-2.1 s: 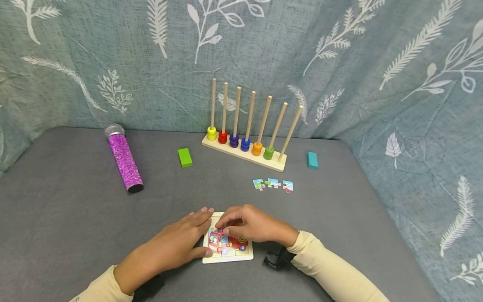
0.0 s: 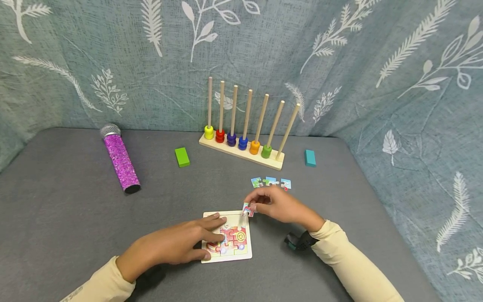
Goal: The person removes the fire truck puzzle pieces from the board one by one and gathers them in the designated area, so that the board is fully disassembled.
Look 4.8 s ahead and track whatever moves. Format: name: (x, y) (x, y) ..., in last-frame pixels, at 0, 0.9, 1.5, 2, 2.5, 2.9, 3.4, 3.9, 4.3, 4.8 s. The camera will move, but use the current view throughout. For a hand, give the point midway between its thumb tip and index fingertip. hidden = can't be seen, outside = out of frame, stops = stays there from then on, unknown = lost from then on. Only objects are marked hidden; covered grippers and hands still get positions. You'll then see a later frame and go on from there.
red and white puzzle piece with truck window: (248, 210) (260, 197) stops
right hand: (238, 203) (249, 191) (251, 192) (250, 191) (243, 197) (233, 208) (223, 221) (219, 222) stops

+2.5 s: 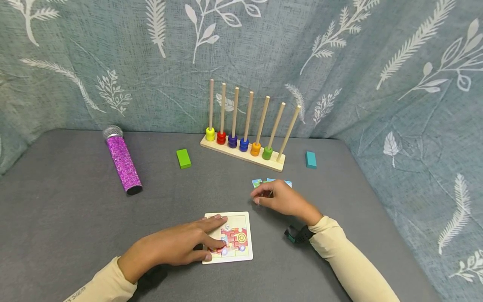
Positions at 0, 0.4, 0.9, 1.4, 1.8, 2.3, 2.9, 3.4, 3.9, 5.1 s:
red and blue puzzle piece: (227, 236) (227, 236) (227, 236) (227, 236) (227, 235) (228, 234) (228, 234) (233, 228) (244, 223) (270, 198)
right hand: (244, 197) (233, 208) (223, 220) (219, 221) (219, 221) (218, 221) (220, 224) (225, 215) (234, 208) (258, 189)

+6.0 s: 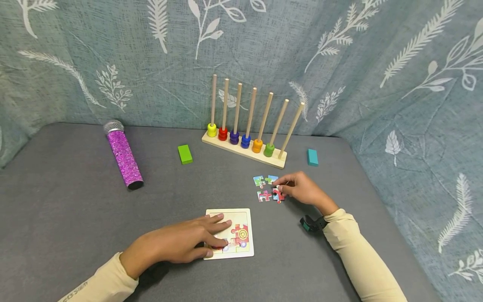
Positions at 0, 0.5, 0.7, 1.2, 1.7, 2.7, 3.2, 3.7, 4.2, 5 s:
right hand: (266, 185) (266, 186) (266, 186) (266, 186) (267, 185) (245, 204) (233, 217) (230, 221) (230, 222) (233, 231)

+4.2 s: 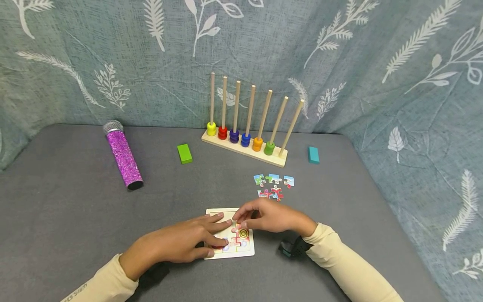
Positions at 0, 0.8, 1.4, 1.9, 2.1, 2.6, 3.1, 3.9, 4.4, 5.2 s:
red puzzle piece with yellow hose reel: (242, 233) (241, 233) (241, 231) (255, 214) (271, 197) (284, 192) (291, 189) stops
right hand: (229, 221) (233, 230) (232, 226) (244, 206) (257, 194) (272, 187) (278, 183) (278, 187) (279, 184) (252, 210)

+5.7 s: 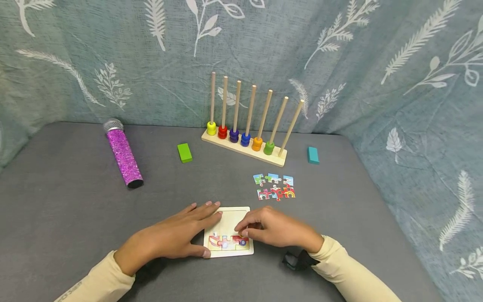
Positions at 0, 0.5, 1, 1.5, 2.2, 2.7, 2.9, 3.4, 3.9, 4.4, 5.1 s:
red and yellow corner puzzle piece with bumper: (215, 243) (215, 243) (215, 243) (215, 243) (215, 243) (217, 244) (218, 243) (230, 235) (247, 224) (260, 216) (267, 210)
right hand: (230, 230) (217, 236) (212, 232) (211, 235) (207, 234) (211, 237) (211, 232) (220, 223) (237, 213) (248, 207) (255, 201)

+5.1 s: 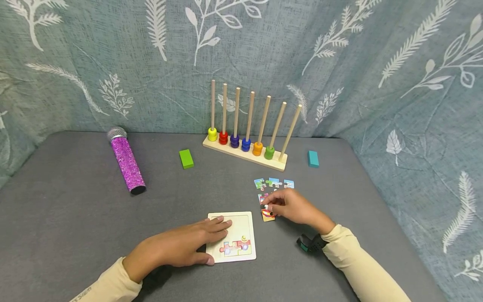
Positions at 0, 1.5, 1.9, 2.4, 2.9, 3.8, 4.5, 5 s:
right hand: (256, 205) (239, 224) (228, 234) (226, 235) (225, 236) (223, 240) (220, 243) (219, 243)

